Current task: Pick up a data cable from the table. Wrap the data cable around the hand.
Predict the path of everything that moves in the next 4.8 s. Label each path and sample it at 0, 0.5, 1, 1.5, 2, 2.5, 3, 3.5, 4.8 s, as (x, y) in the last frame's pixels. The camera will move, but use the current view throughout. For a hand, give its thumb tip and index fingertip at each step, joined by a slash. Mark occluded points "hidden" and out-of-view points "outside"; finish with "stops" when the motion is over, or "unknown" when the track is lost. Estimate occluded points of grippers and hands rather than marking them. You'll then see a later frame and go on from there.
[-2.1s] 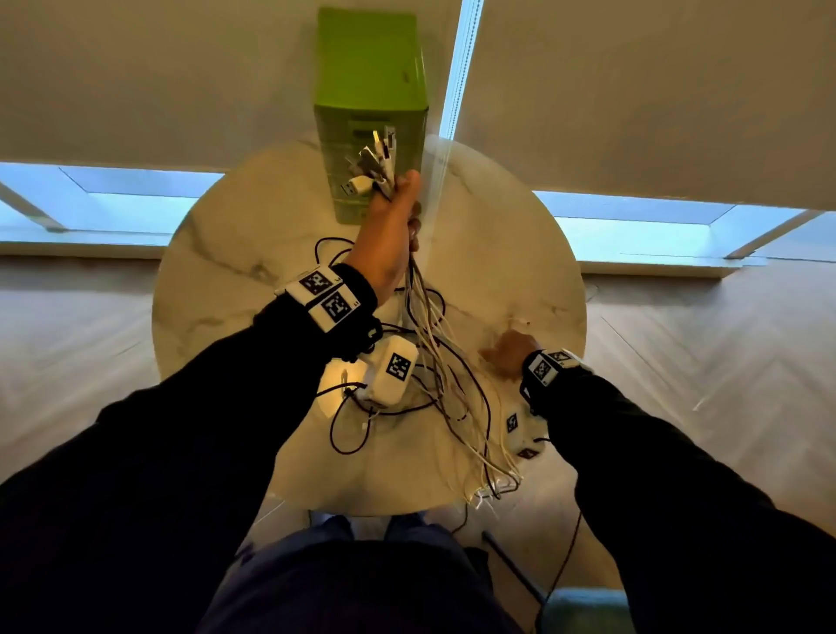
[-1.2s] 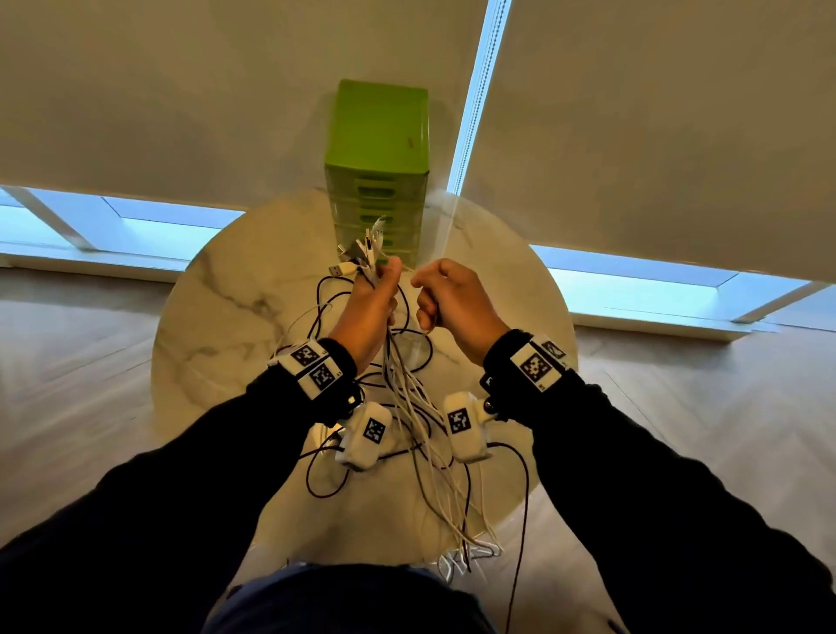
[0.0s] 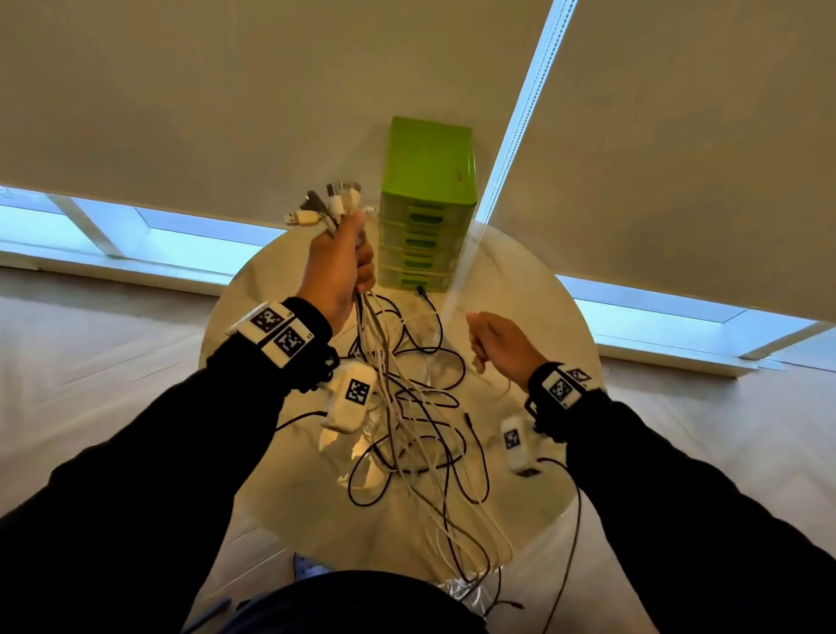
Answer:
bundle of data cables: (375, 333) (384, 350) (337, 325) (365, 362) (356, 347) (323, 330) (378, 358) (527, 386) (630, 418)
white data cable: (438, 307) (383, 301) (394, 317) (393, 258) (381, 299) (394, 292) (430, 306) (561, 340) (681, 401)
left hand: (362, 215)/(354, 244) (367, 248)/(374, 266) (303, 198)/(308, 219) (383, 249)/(399, 281) (343, 236)/(350, 258) (287, 203)/(297, 232) (375, 238)/(386, 262) (575, 261)/(575, 300) (675, 312)/(681, 352)
right hand: (467, 314)/(475, 342) (391, 306)/(389, 333) (445, 359)/(455, 387) (395, 252)/(387, 279) (396, 314)/(405, 343) (453, 328)/(461, 352) (459, 328)/(468, 305) (552, 353)/(538, 357) (687, 409)/(671, 409)

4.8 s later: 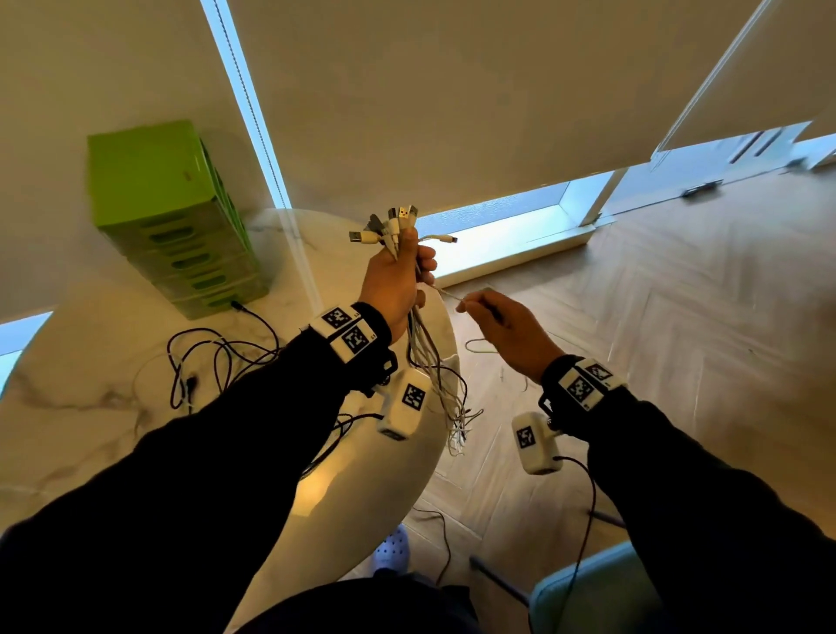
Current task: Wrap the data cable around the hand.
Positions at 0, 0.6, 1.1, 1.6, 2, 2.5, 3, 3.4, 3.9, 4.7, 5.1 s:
bundle of data cables: (421, 337) (386, 331) (389, 315) (365, 320) (463, 349) (549, 314) (504, 325) (450, 345) (315, 331) (82, 435) (81, 438)
white data cable: (457, 301) (486, 378) hidden hidden hidden hidden hidden hidden hidden hidden hidden
left hand: (410, 226)/(433, 258) (353, 223)/(362, 256) (400, 275)/(382, 283) (347, 228)/(357, 273) (484, 399)/(478, 342) (552, 365)/(540, 370) (508, 275)/(523, 264) (432, 249)/(420, 283) (267, 243)/(236, 243) outside outside
right hand: (469, 304)/(461, 310) (531, 394)/(530, 407) (358, 340)/(370, 352) (362, 357)/(391, 358) (454, 304)/(464, 315) (544, 262)/(546, 275) (491, 336)/(498, 335) (465, 400)/(482, 388) (399, 439)/(400, 424) (215, 503)/(232, 468) (217, 387)/(225, 381)

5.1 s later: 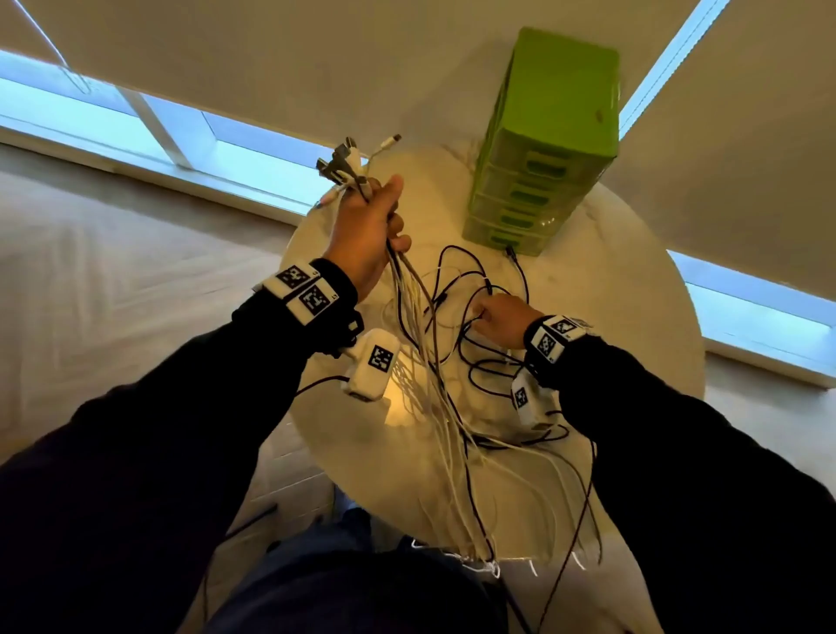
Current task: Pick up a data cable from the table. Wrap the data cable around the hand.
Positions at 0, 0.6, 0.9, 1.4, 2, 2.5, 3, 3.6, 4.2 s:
bundle of data cables: (415, 320) (411, 311) (406, 314) (405, 329) (415, 344) (452, 360) (444, 315) (450, 335) (403, 245)
black data cable: (457, 275) (457, 275) (462, 276) (461, 279) (471, 293) (477, 276) (480, 300) (480, 319) (503, 263)
left hand: (399, 183)/(380, 199) (400, 194)/(383, 209) (394, 198)/(378, 213) (399, 221)/(381, 232) (411, 231)/(393, 241) (469, 225)/(465, 243) (419, 156)/(433, 193) (494, 211)/(493, 260) (385, 78)/(383, 113)
right hand: (475, 323)/(478, 319) (438, 324)/(452, 321) (423, 339)/(434, 337) (428, 352)/(444, 346) (494, 287)/(502, 311) (484, 296)/(485, 302) (499, 331)/(501, 350) (492, 250)/(482, 258) (566, 330)/(570, 341)

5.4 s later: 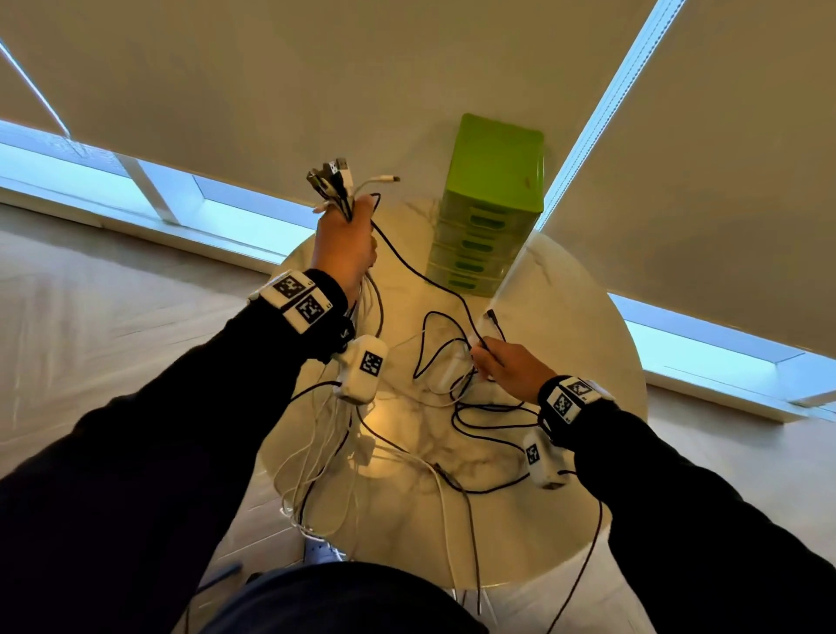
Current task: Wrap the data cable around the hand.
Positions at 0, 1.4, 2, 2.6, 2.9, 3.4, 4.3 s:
bundle of data cables: (358, 307) (635, 439) (724, 487) (672, 474) (674, 474) (730, 469) (708, 489)
black data cable: (451, 294) (681, 481) (797, 508) (722, 559) hidden hidden hidden
left hand: (367, 204)/(360, 218) (764, 329)/(728, 362) outside/(829, 427) (781, 373)/(752, 411) (809, 404)/(773, 441) (822, 343)/(781, 382) (789, 412)/(765, 437)
right hand: (473, 348)/(479, 366) (650, 483)/(677, 430) (772, 507)/(766, 517) (693, 533)/(720, 498) (619, 469)/(608, 458) (717, 546)/(744, 571) (641, 514)/(682, 539)

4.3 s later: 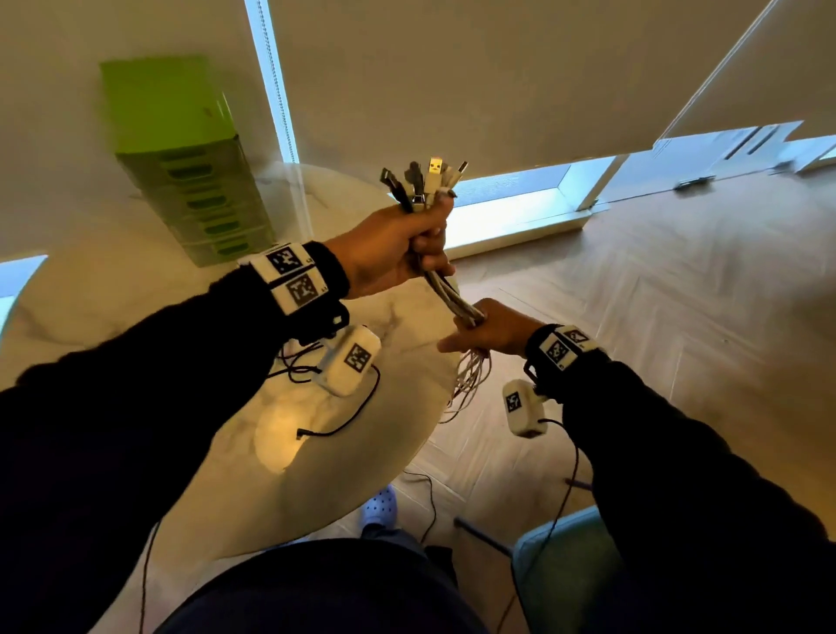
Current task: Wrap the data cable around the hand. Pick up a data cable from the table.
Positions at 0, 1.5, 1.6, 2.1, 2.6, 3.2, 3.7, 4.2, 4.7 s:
bundle of data cables: (452, 298) (210, 324) (210, 322) (211, 330) (228, 315) (193, 314) (178, 319) (246, 325) (173, 329)
white data cable: hidden (294, 326) (294, 326) (272, 282) (184, 253) (175, 276) (242, 273) (214, 245) (213, 277)
left hand: (450, 204)/(438, 232) (87, 219)/(97, 242) (94, 226)/(105, 245) (108, 245)/(116, 258) (166, 205)/(199, 221) (75, 206)/(104, 230) (34, 169)/(69, 208) (194, 204)/(231, 232) (36, 188)/(62, 222)
right hand: (439, 349)/(472, 347) (321, 312)/(308, 322) (332, 319)/(307, 330) (293, 274)/(289, 277) (183, 245)/(166, 235) (197, 279)/(220, 301) (310, 277)/(333, 299) (230, 249)/(227, 271) (296, 294)/(309, 314)

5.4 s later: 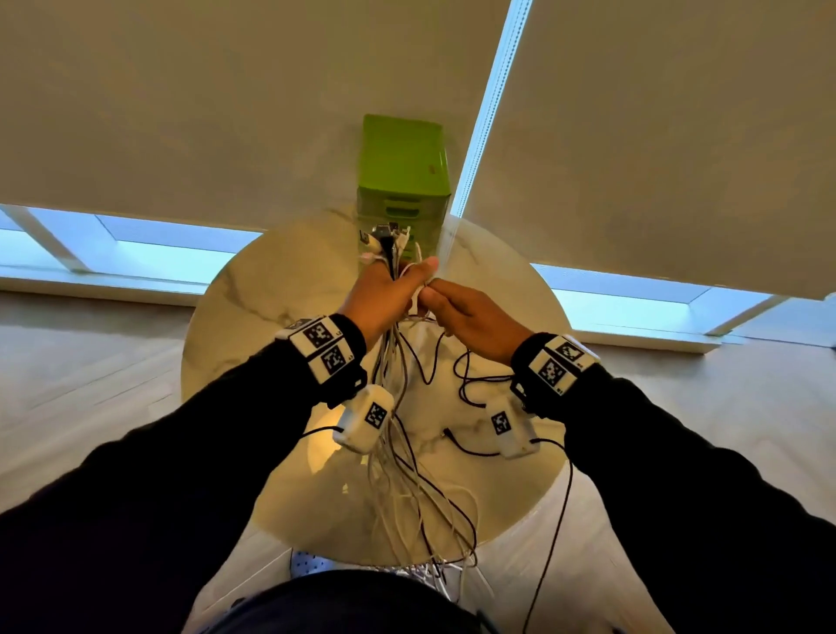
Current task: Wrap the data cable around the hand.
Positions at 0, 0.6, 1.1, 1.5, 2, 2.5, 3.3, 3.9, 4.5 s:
bundle of data cables: (392, 359) (488, 361) (600, 405) (634, 419) (624, 418) (622, 409) (629, 394) (701, 403) (761, 432)
white data cable: (421, 277) (552, 312) (707, 408) (691, 398) (694, 393) (745, 469) hidden hidden hidden
left hand: (436, 258)/(431, 276) (525, 256)/(528, 275) (664, 321)/(665, 334) (722, 341)/(716, 354) (713, 349)/(691, 354) (668, 299)/(651, 335) (664, 278)/(644, 312) (733, 378)/(734, 378) (695, 442)/(699, 448)
right hand: (427, 291)/(420, 312) (562, 327)/(551, 329) (648, 426)/(674, 392) (655, 400)/(651, 379) (664, 391)/(651, 380) (699, 494)/(699, 479) (602, 457)/(627, 458) (669, 386)/(667, 424) (798, 374)/(790, 442)

